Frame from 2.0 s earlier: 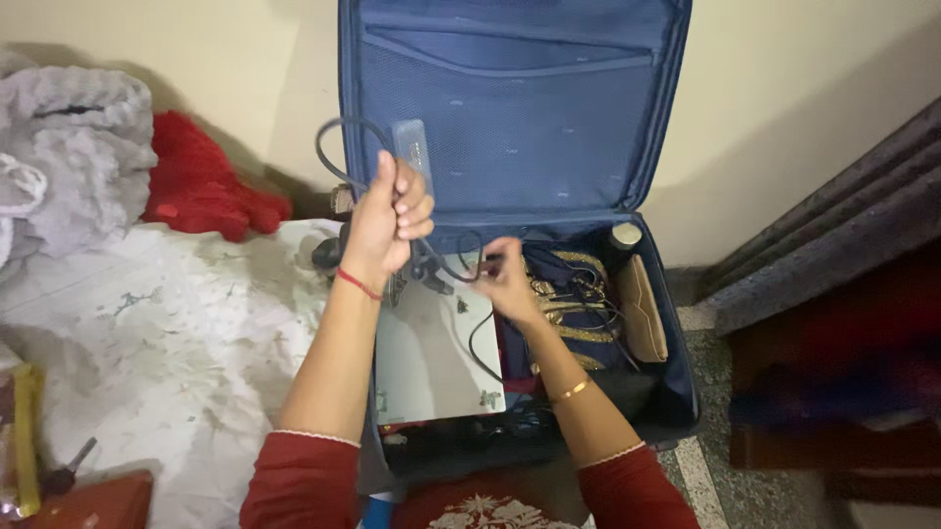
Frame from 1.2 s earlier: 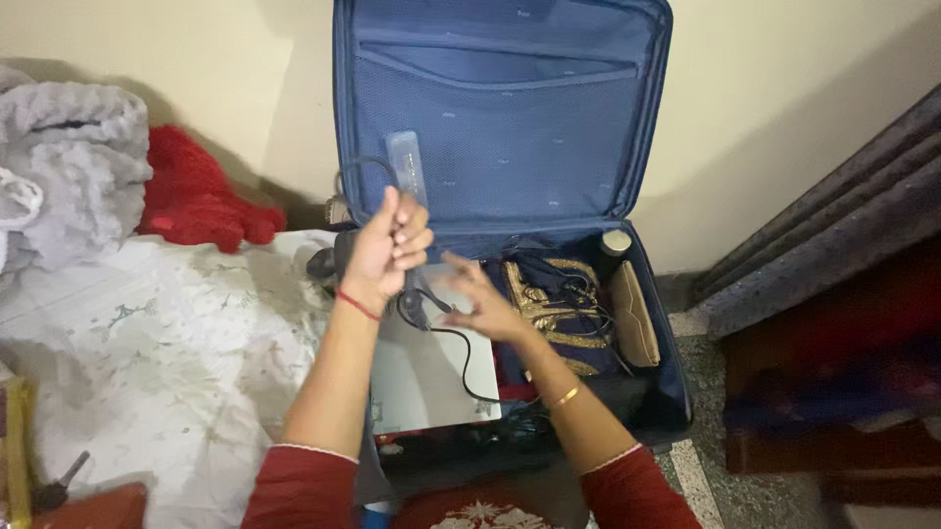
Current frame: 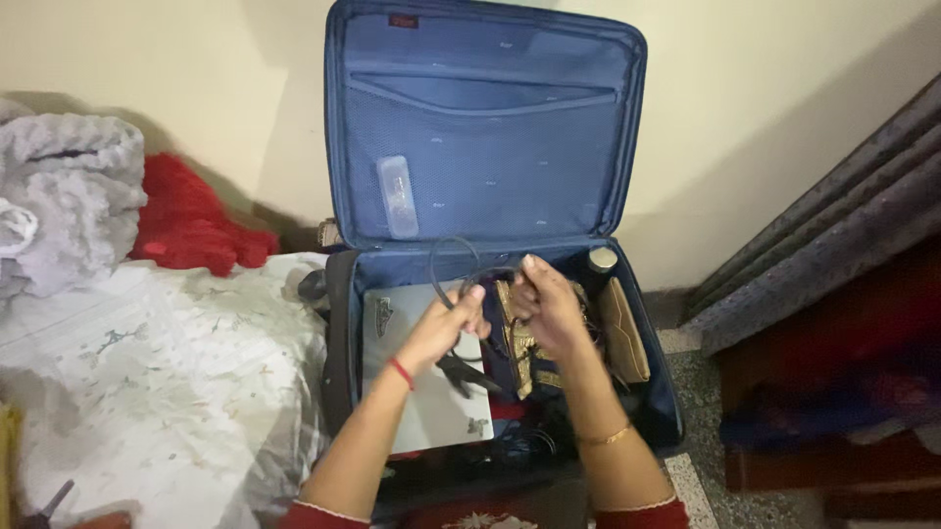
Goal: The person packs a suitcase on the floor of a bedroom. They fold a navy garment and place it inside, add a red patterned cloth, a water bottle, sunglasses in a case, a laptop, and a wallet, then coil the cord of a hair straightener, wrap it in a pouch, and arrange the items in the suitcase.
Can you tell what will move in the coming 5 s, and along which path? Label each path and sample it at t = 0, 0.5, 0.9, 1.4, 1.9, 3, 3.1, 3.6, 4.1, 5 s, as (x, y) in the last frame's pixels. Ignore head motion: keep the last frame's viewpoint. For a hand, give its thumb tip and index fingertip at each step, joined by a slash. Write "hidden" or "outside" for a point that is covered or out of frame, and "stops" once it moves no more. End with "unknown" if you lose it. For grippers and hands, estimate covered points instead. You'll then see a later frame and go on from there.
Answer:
black hair straightener with cord: (459, 301) (471, 304) (476, 309) (483, 321) (428, 303) (460, 294) (465, 287) (465, 284) (429, 305) (460, 269)
left hand: (478, 285)/(470, 313) (504, 326)/(494, 307) (514, 331)/(509, 291) (516, 337)/(518, 329) (415, 235)/(430, 265) (500, 316)/(488, 294) (504, 318)/(492, 284) (491, 293)/(498, 276) (408, 236)/(418, 264) (496, 291)/(488, 278)
right hand: (529, 255)/(521, 276) (512, 273)/(508, 279) (498, 280)/(497, 282) (512, 248)/(511, 242) (482, 381)/(472, 346) (540, 271)/(526, 279) (529, 254)/(520, 259) (485, 256)/(479, 257) (502, 359)/(501, 353) (459, 241)/(473, 232)

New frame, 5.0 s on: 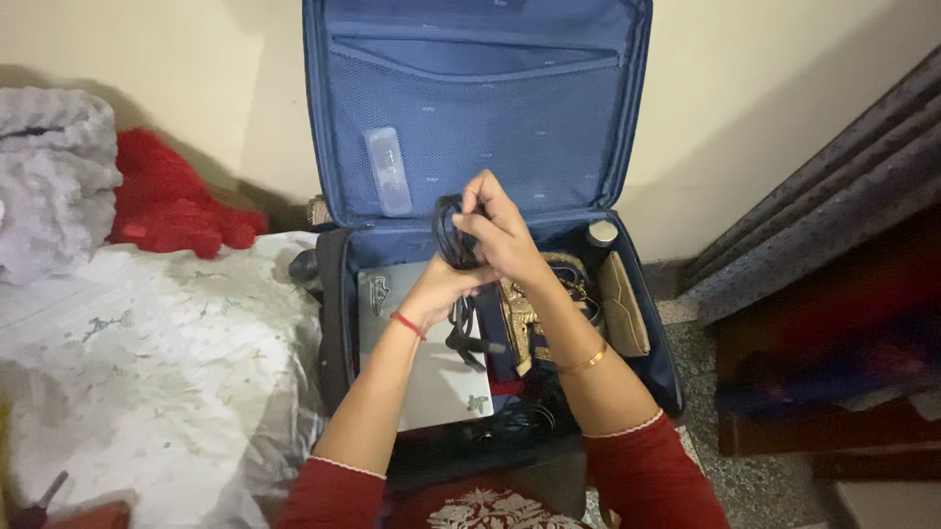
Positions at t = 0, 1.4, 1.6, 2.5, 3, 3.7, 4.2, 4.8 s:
black hair straightener with cord: (459, 250) (482, 244) (450, 225) (16, 505) outside outside (390, 253) (443, 244)
silver pouch with black strap: hidden hidden hidden outside outside outside (453, 202) (472, 220)
left hand: (496, 272)/(488, 259) (390, 220)/(387, 242) (372, 239)/(364, 262) outside/(18, 503) outside outside/(20, 438) (377, 255)/(408, 236) (432, 246)/(450, 244)
right hand: (458, 220)/(472, 211) (464, 265)/(470, 241) (450, 256)/(451, 227) (20, 453)/outside outside (70, 339)/(59, 309) (486, 218)/(476, 178) (531, 230)/(512, 209)

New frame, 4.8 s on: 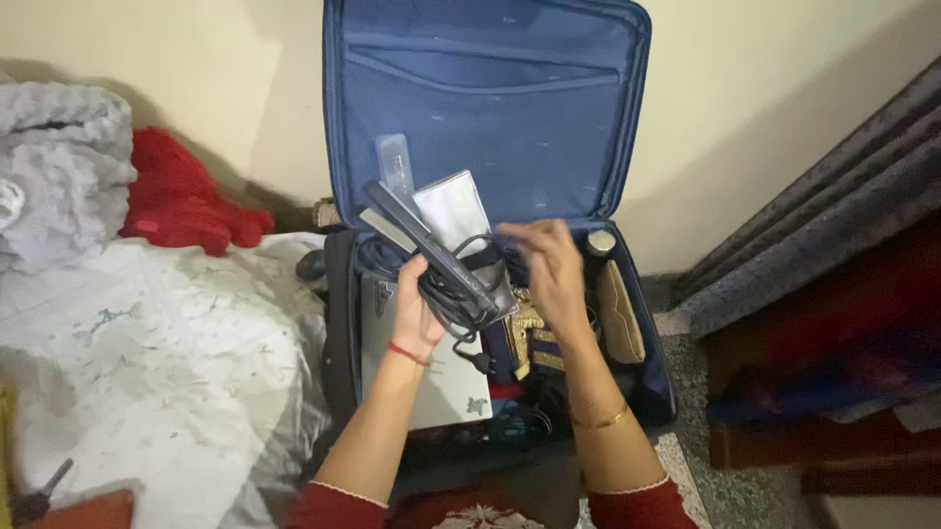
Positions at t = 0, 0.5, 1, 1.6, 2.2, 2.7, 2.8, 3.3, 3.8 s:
black hair straightener with cord: (434, 257) (443, 238) (513, 239) (523, 270) (529, 287) (523, 298) (523, 299) (515, 299) (508, 285)
silver pouch with black strap: (463, 235) (448, 211) (440, 241) (417, 229) (451, 263) (437, 244) (441, 238) (472, 205) (443, 216)
left hand: (423, 259)/(441, 257) (448, 261)/(461, 251) (436, 249)/(426, 215) (421, 262)/(419, 199) (461, 295)/(448, 245) (449, 275)/(483, 250) (463, 258)/(492, 250) (456, 270)/(487, 224) (484, 240)/(435, 220)
right hand: (524, 247)/(505, 225) (443, 302)/(462, 226) (497, 287)/(504, 241) (519, 331)/(509, 278) (548, 338)/(529, 288) (537, 327)/(539, 291) (525, 321)/(529, 275) (516, 320)/(521, 250) (498, 293)/(522, 236)

